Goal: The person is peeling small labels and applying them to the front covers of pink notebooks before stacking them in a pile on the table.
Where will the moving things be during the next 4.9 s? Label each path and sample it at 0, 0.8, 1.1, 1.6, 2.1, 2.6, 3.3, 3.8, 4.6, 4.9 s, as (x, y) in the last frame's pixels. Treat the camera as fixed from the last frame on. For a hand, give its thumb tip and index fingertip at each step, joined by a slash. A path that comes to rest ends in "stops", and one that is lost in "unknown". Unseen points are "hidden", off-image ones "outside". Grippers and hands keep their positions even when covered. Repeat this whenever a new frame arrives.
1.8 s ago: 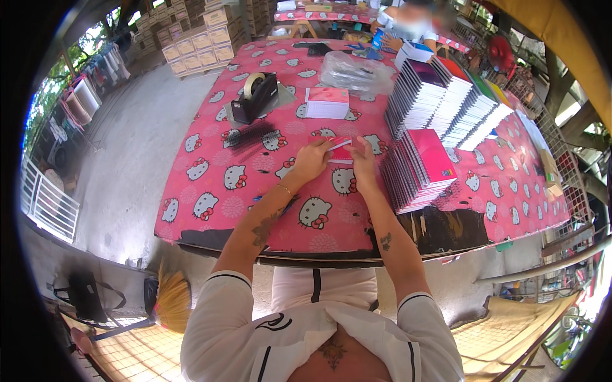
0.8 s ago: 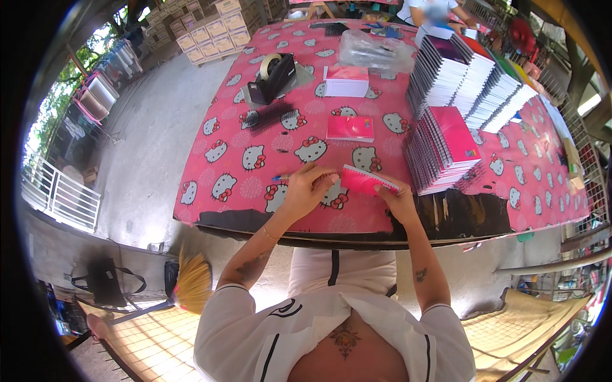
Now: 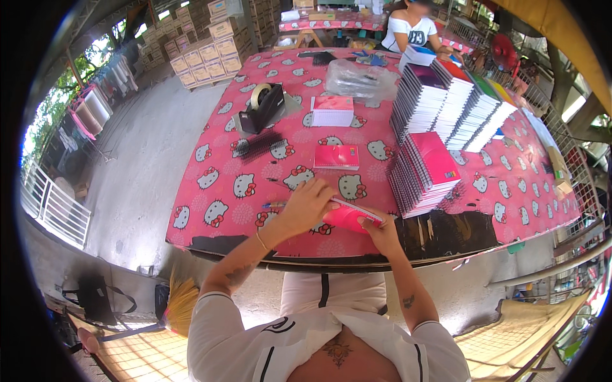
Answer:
pink notebook: (352, 216) (360, 219) (352, 225) (355, 228) (358, 221) (364, 208) (346, 213) (349, 208) stops
blue-handled pliers: (275, 206) (275, 206) (275, 206) (275, 206) (275, 206) (275, 206) (289, 213) (324, 231) (320, 227) (286, 213)
black spiral binding coil: (335, 199) (355, 204) (355, 215) (358, 216) (361, 212) (369, 202) (347, 204) (345, 199) (342, 201) (347, 197)
left hand: (334, 211)/(334, 192) (346, 224)/(344, 197) (342, 217)/(342, 211) (352, 255)/(345, 219) (364, 251)/(361, 215) (378, 253)/(371, 213) (295, 214)/(295, 197) (320, 222)/(328, 219) (326, 221)/(328, 215) (295, 215)/(293, 200)
right hand: (360, 218)/(357, 208) (362, 220)/(359, 208) (359, 226)/(354, 215) (357, 228)/(354, 215) (361, 227)/(365, 206) (371, 223)/(382, 193) (344, 209)/(346, 197) (340, 213)/(348, 200) (337, 205)/(341, 198) (352, 206)/(354, 195)

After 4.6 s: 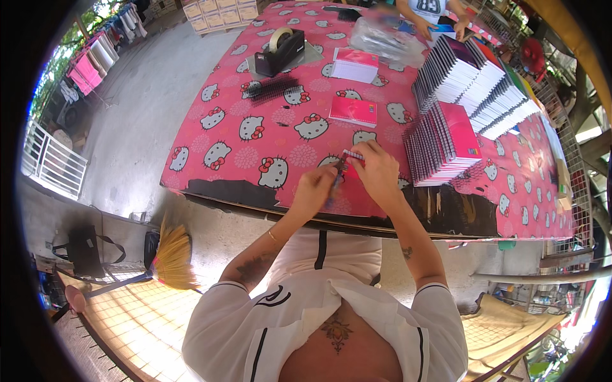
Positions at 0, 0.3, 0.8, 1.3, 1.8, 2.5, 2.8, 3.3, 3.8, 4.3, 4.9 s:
pink notebook: (361, 166) (364, 165) (469, 108) (462, 128) stops
pink notebook: (354, 111) (354, 111) (354, 111) (354, 111) (361, 108) (360, 110) (359, 109) (359, 110) (361, 110) (361, 108) (368, 159)
blue-handled pliers: (335, 180) (297, 160) (302, 158) stops
black spiral binding coil: (358, 157) (363, 154) (451, 109) hidden hidden hidden hidden hidden hidden hidden hidden
left hand: (338, 175)/(340, 169) (304, 165)/(304, 148) (458, 94)/(461, 81) (353, 123)/(358, 115) (352, 117)/(356, 113) (354, 120)/(357, 113) (352, 116)/(355, 111) (353, 115)/(354, 112) (353, 114)/(354, 109) (354, 117)/(355, 111) (355, 151)/(360, 129)
right hand: (351, 160)/(357, 153) (367, 164)/(372, 152) (484, 122)/(486, 118) (469, 152)/(477, 138) (368, 138)/(378, 127) (371, 130)/(375, 120) (370, 130)/(375, 119) (372, 130)/(376, 119) (371, 129)/(376, 119) (370, 120)/(384, 103) (370, 160)/(379, 143)

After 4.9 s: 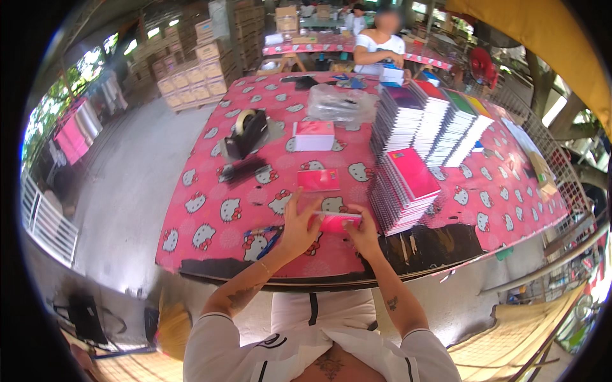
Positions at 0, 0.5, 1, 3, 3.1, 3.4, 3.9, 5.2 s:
pink notebook: (338, 223) (333, 227) (336, 227) (333, 239) (334, 240) (334, 242) (333, 244) (341, 247)
black spiral binding coil: hidden hidden (300, 222) (312, 227) (312, 227) (318, 226) (325, 228) hidden
left hand: (324, 218)/(325, 198) (256, 170)/(255, 169) (304, 224)/(304, 214) (314, 234)/(315, 225) (314, 235)/(315, 226) (318, 232)/(317, 212) (324, 244)/(313, 211) (351, 246)/(338, 206)
right hand: (340, 222)/(346, 205) (340, 231)/(342, 223) (343, 234)/(338, 223) (341, 243)/(336, 230) (341, 244)/(336, 231) (342, 243)/(338, 232) (340, 244)/(337, 231) (339, 245)/(351, 211)

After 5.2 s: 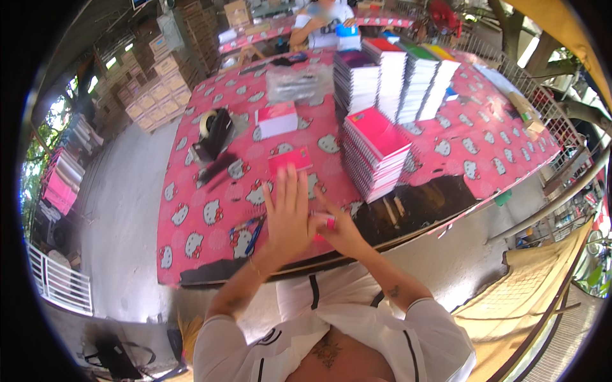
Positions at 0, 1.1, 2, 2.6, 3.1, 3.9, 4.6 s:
pink notebook: (318, 224) (311, 231) (313, 218) (305, 196) (387, 77) (374, 132) (374, 132)
pink notebook: (290, 160) (290, 160) (290, 160) (290, 160) (290, 160) (287, 162) (318, 224)
blue-handled pliers: (251, 230) (251, 230) (292, 232) (242, 229) stops
black spiral binding coil: hidden hidden (307, 208) (313, 182) (361, 67) (358, 139) (358, 139)
left hand: (330, 222)/(307, 184) (303, 213)/(307, 201) (284, 226)/(297, 229) (288, 200)/(283, 180) (365, 90)/(367, 63) (296, 157)/(284, 144) (318, 234)/(314, 218)
right hand: (318, 222)/(323, 185) (314, 218)/(307, 204) (308, 211)/(308, 205) (328, 195)/(324, 176) (423, 106)/(433, 88) (382, 207)/(380, 193) (328, 231)/(327, 214)

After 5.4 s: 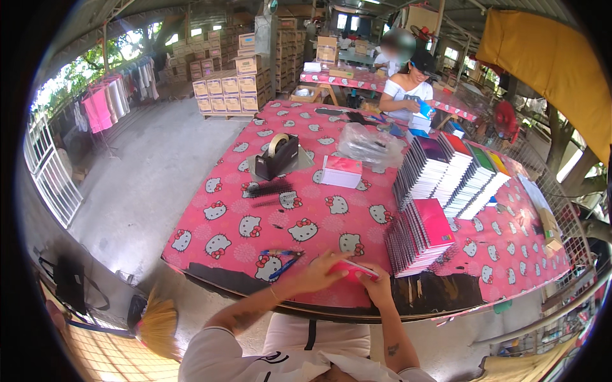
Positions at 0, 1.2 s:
left hand: (339, 266)/(344, 249) (315, 263)/(317, 256)

